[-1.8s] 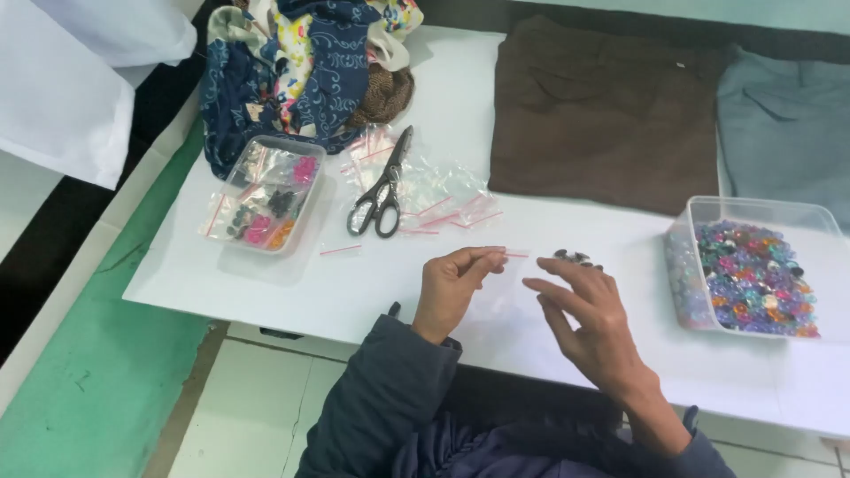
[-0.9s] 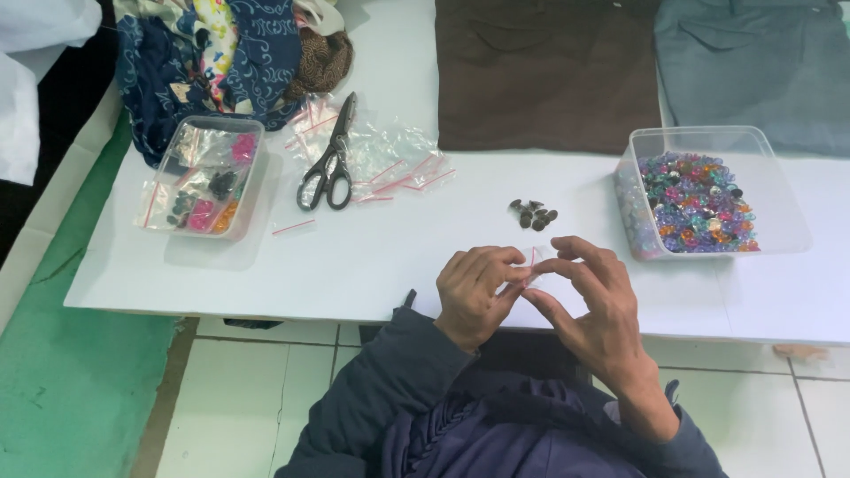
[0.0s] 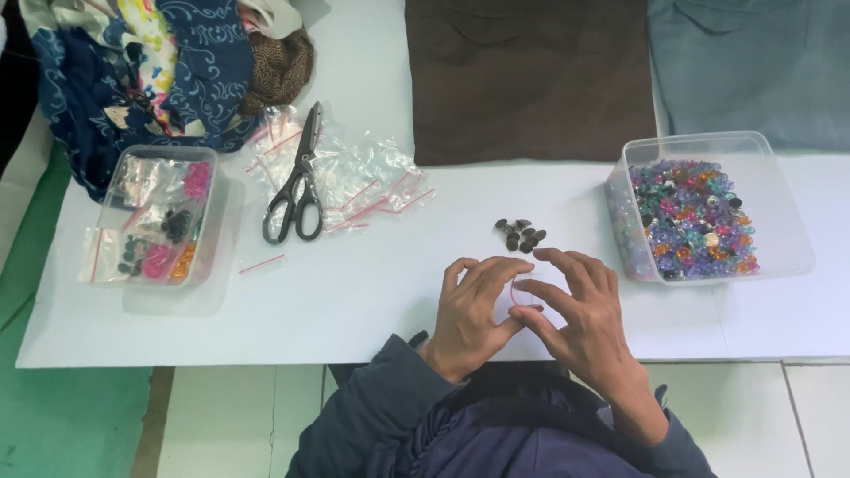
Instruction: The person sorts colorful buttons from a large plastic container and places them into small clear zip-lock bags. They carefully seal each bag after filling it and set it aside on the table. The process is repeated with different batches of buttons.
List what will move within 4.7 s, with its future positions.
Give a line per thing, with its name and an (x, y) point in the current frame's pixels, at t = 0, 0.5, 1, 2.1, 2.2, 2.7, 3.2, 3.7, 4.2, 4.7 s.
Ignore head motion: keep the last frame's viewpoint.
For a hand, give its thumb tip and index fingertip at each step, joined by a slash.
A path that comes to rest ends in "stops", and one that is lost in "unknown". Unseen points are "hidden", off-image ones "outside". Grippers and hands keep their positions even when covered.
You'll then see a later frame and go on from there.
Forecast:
small clear zip-lock bag: (519, 291) (490, 182) (501, 214) (484, 212) (476, 197) (487, 222) (474, 191) (490, 214) (476, 194) (491, 224)
dark round button: hidden hidden (544, 211) (479, 213) (455, 205) hidden hidden hidden hidden hidden
left hand: (543, 312)/(532, 264) (510, 206)/(499, 148) (516, 242)/(515, 187) (510, 239)/(503, 183) (501, 224)/(492, 166) (507, 250)/(502, 197) (502, 216)/(482, 160) (515, 241)/(505, 184) (502, 220)/(480, 160) (510, 248)/(505, 197)
right hand: (509, 307)/(521, 288) (561, 219)/(553, 210) (553, 213)/(554, 206) (528, 202)/(524, 199) (532, 202)/(528, 196) (532, 211)/(530, 208) (506, 219)/(516, 215) (533, 195)/(539, 200) (544, 214)/(538, 205) (541, 225)/(533, 218)

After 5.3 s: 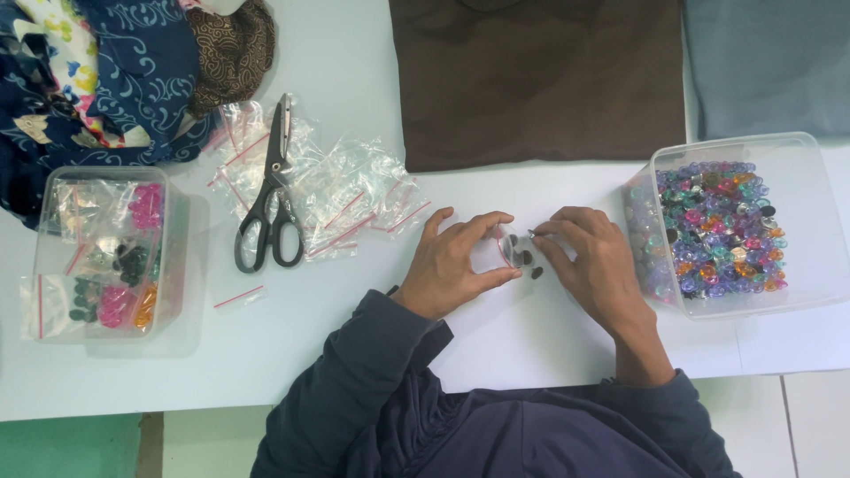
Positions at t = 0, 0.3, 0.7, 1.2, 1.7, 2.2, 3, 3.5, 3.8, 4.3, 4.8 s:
dark round button: (526, 258) (526, 258) (526, 258) (526, 258) (526, 258) (526, 258) (526, 258) (526, 258) (526, 258) (526, 258) (555, 237)
left hand: (516, 277)/(510, 219) (516, 274)/(509, 215) (519, 267)/(503, 203) (521, 276)/(511, 212) (516, 261)/(496, 199) (527, 277)/(514, 214) (525, 271)/(513, 213) (518, 269)/(493, 212) (523, 265)/(507, 208) (530, 273)/(515, 219) (529, 273)/(516, 224)
right hand: (541, 241)/(539, 231) (535, 237)/(531, 228) (525, 243)/(519, 235) (543, 231)/(537, 222) (519, 254)/(523, 240) (539, 230)/(541, 221) (553, 234)/(560, 224) (542, 258)/(557, 254) (538, 275)/(548, 268) (554, 247)/(554, 237) (554, 240)/(560, 233)

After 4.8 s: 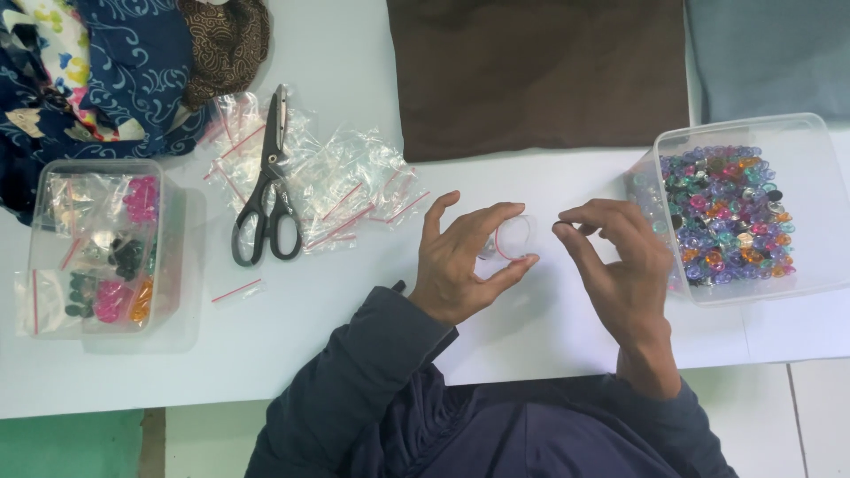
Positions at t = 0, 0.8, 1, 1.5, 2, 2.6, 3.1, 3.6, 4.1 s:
small clear zip-lock bag: (507, 239) (517, 235) (508, 214) (510, 193) (503, 186) (514, 188) (508, 199) (498, 207) (504, 207)
left hand: (532, 259)/(518, 208) (528, 266)/(525, 233) (517, 239)/(512, 229) (496, 207)/(492, 192) (494, 203)/(501, 198) (507, 222)/(501, 197) (520, 245)/(509, 217) (508, 220)/(498, 226) (499, 213)/(498, 212)
right hand: (557, 226)/(563, 218) (541, 243)/(539, 230) (537, 210)/(546, 159) (521, 210)/(517, 203) (508, 221)/(508, 208) (527, 208)/(517, 204) (529, 212)/(521, 213) stops

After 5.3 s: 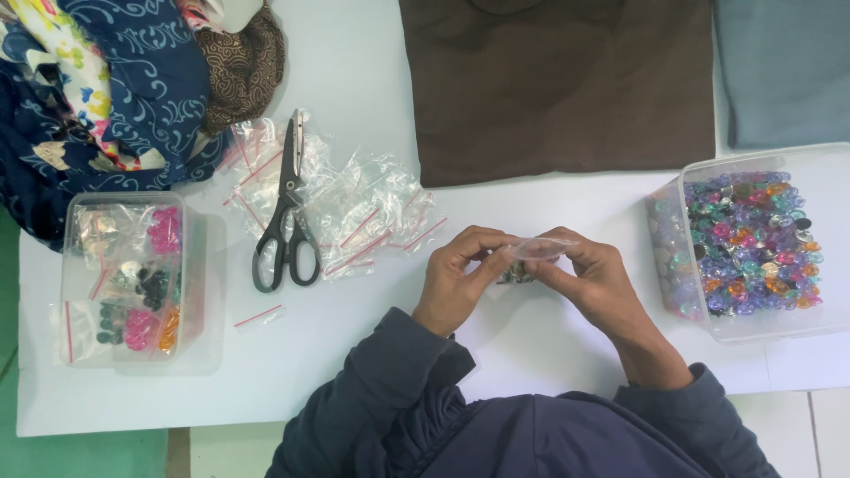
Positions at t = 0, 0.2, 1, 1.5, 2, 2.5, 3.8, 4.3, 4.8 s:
small clear zip-lock bag: (529, 259) (535, 250) (535, 253) (529, 241) (531, 239) (544, 256) (524, 256) (525, 265) (525, 257)
left hand: (513, 251)/(519, 244) (509, 245)/(517, 235) (535, 272)/(526, 265) (522, 253)/(521, 253) (526, 259)/(522, 255) (548, 278)/(536, 270) (511, 260)/(507, 253) (515, 270)/(507, 268) (518, 272)/(505, 262)
right hand: (521, 270)/(515, 259) (522, 271)/(522, 263) (539, 255)/(536, 244) (535, 248)/(529, 244) (535, 251)/(528, 248) (542, 259)/(540, 252) (518, 264)/(524, 259) (523, 271)/(523, 264) (527, 276)/(539, 276)

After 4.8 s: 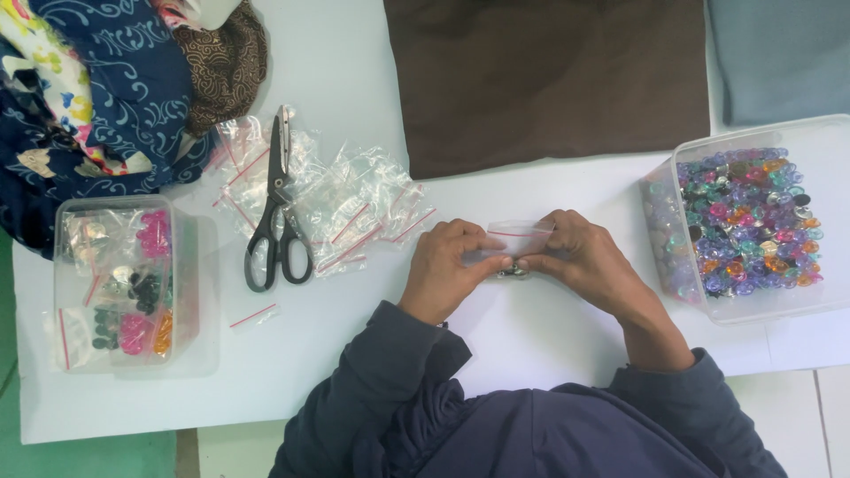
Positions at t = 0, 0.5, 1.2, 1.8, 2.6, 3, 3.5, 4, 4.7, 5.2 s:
right hand: (519, 266)/(531, 266) (512, 259)/(528, 265) (518, 259)/(519, 255) (518, 259)/(518, 248) (514, 257)/(527, 257) (520, 255)/(527, 255) (518, 256)/(525, 248) (519, 255)/(525, 250) (525, 250)/(528, 240) (527, 245)/(526, 234)

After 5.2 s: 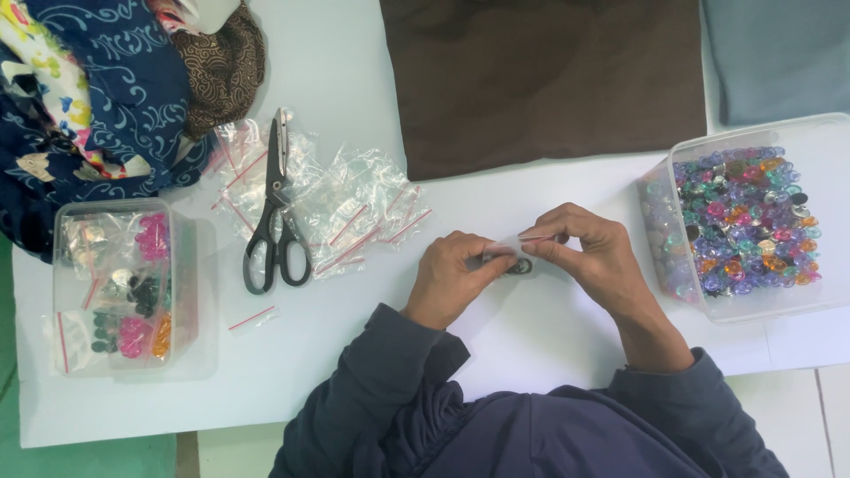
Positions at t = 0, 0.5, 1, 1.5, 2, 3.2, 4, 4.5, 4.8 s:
left hand: (515, 261)/(506, 257) (509, 258)/(499, 257) (505, 251)/(498, 245) (507, 256)/(501, 252) (510, 262)/(492, 274) (498, 244)/(497, 240) (499, 245)/(498, 243) (501, 243)/(501, 239) (509, 252)/(510, 248)
right hand: (524, 248)/(523, 236) (517, 262)/(519, 256) (520, 258)/(523, 253) (512, 257)/(516, 250) (511, 258)/(518, 246) (532, 239)/(532, 231) (532, 236)/(532, 232) (528, 240)/(526, 235) (520, 248)/(519, 240)

